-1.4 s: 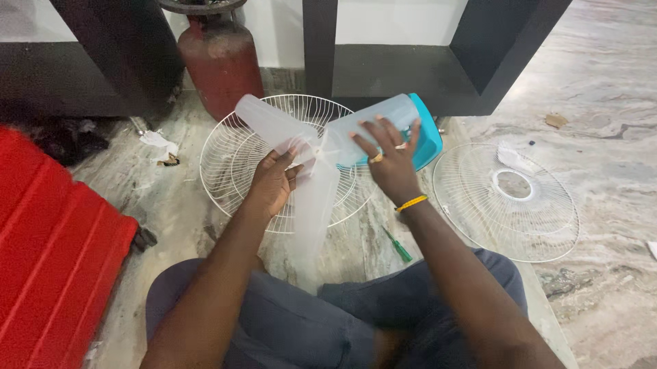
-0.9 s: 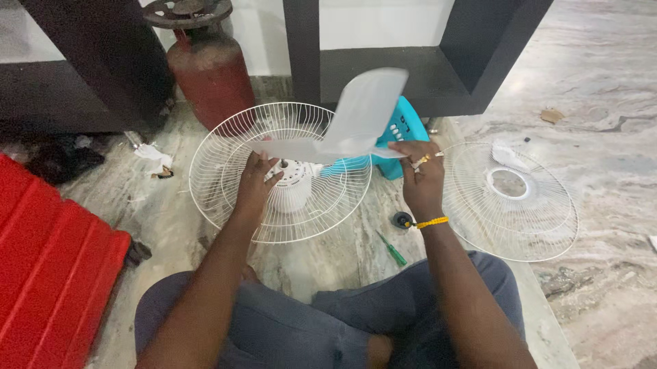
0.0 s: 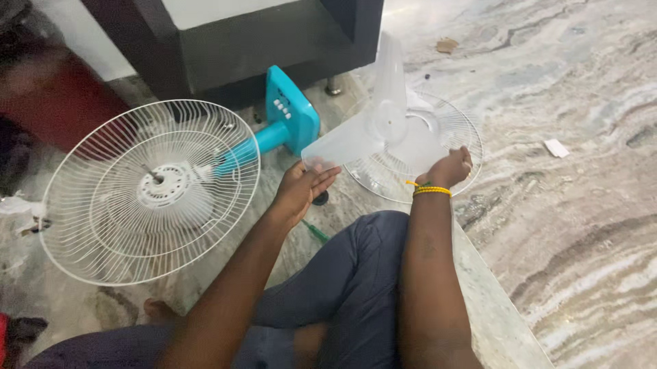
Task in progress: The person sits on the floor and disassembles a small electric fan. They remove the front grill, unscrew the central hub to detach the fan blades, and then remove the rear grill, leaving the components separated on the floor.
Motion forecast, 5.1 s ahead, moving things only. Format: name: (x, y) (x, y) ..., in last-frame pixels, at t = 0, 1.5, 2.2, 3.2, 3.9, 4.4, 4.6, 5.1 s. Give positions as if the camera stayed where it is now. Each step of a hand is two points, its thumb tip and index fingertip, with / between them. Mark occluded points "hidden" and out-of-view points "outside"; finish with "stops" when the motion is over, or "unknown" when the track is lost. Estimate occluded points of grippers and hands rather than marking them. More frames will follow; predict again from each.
translucent three-blade fan propeller: (388, 123) (404, 132) stops
turquoise table fan with white rear grill: (210, 170) (210, 170) (210, 170) (210, 170) (195, 180) (200, 188) stops
left hand: (318, 166)/(325, 160) (349, 157)/(337, 157) (331, 143)/(338, 135) (100, 183)/(103, 173) (149, 188)/(150, 185) (153, 194)/(153, 195) (150, 192)/(153, 193) (56, 225)/(41, 229)
right hand: (456, 149)/(461, 142) (462, 146)/(472, 139) (342, 146)/(338, 135) (232, 168)/(232, 146) (238, 175)/(241, 155) (239, 196)/(252, 168) (239, 196)/(249, 168) (237, 178)/(239, 159)

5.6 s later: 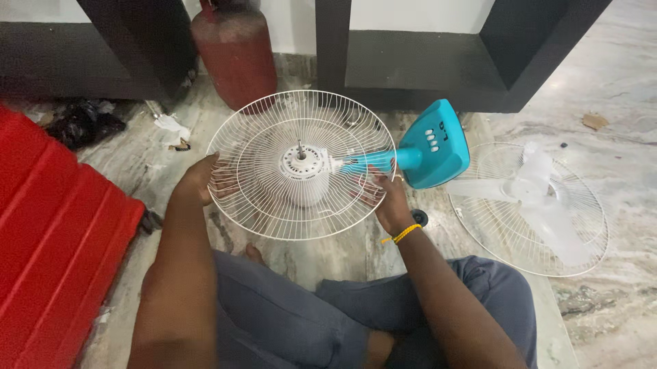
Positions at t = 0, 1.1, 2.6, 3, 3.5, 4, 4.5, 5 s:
turquoise table fan with white rear grill: (338, 165) (341, 165) (347, 167) (345, 169) (346, 172) (352, 173) (359, 178) (356, 174)
white plastic grill lock nut: (302, 157) (302, 157) (302, 157) (302, 157) (302, 157) (302, 157) (316, 180) (316, 172)
left hand: (217, 154)/(231, 163) (265, 152)/(290, 157) (297, 134)/(317, 136) (295, 134)/(315, 135) (198, 139)/(218, 138) (311, 185)/(308, 152) (312, 207)/(312, 157) (317, 204)/(306, 147)
right hand: (377, 179)/(388, 156) (389, 172)/(387, 163) (387, 191)/(388, 165) (377, 170)/(393, 144) (353, 202)/(339, 177) (350, 207)/(353, 190) (308, 202)/(324, 174) (326, 179)/(326, 174)

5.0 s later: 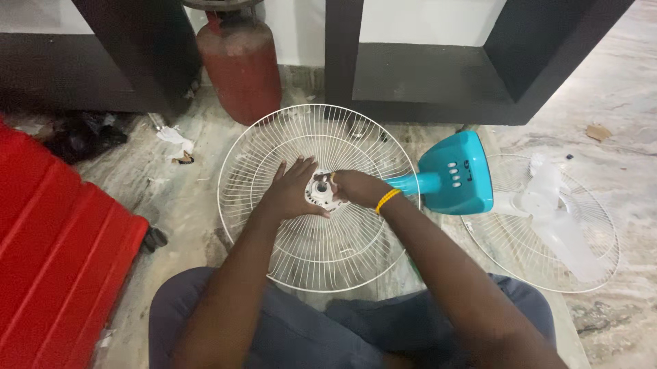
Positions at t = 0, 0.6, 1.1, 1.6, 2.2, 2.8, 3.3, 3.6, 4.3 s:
white plastic grill lock nut: (322, 189) (320, 184) (314, 185) (314, 184) (311, 186) (309, 183) (312, 186) stops
left hand: (326, 223)/(313, 163) (314, 221)/(312, 160) (326, 216)/(317, 161) (327, 214)/(315, 159) (326, 218)/(307, 151) (324, 218)/(304, 145) (317, 209)/(302, 145) (311, 218)/(297, 156) (312, 220)/(301, 160)
right hand: (334, 197)/(333, 191) (331, 199)/(317, 178) (326, 200)/(316, 182) (325, 197)/(321, 178) (323, 201)/(320, 183) (325, 199)/(306, 182) (306, 193)/(322, 185) (302, 195)/(319, 180) (323, 202)/(305, 181)

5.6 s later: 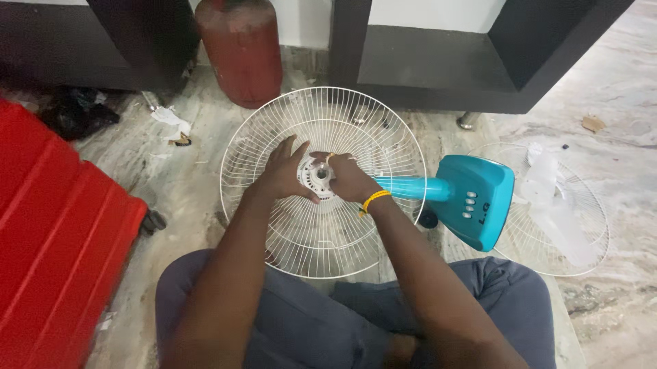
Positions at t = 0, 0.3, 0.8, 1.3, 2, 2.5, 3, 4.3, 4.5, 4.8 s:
right hand: (324, 187)/(311, 155) (318, 190)/(321, 158) (310, 186)/(329, 154) (315, 186)/(331, 161) (324, 186)/(330, 154) (328, 182)/(331, 152) (319, 189)/(325, 153) (315, 189)/(323, 161) (318, 191)/(330, 154) (321, 189)/(323, 161)

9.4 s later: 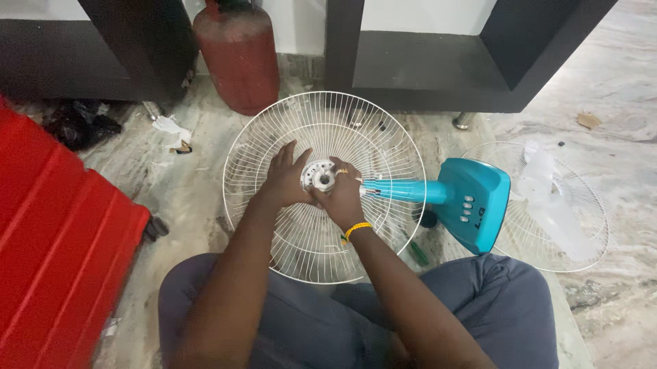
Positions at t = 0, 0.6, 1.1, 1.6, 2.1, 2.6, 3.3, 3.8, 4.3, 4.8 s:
right hand: (312, 192)/(330, 165) (315, 196)/(324, 158) (319, 195)/(327, 156) (316, 193)/(335, 155) (320, 192)/(328, 165) (322, 192)/(334, 156) (319, 189)/(339, 155) (318, 192)/(335, 155) stops

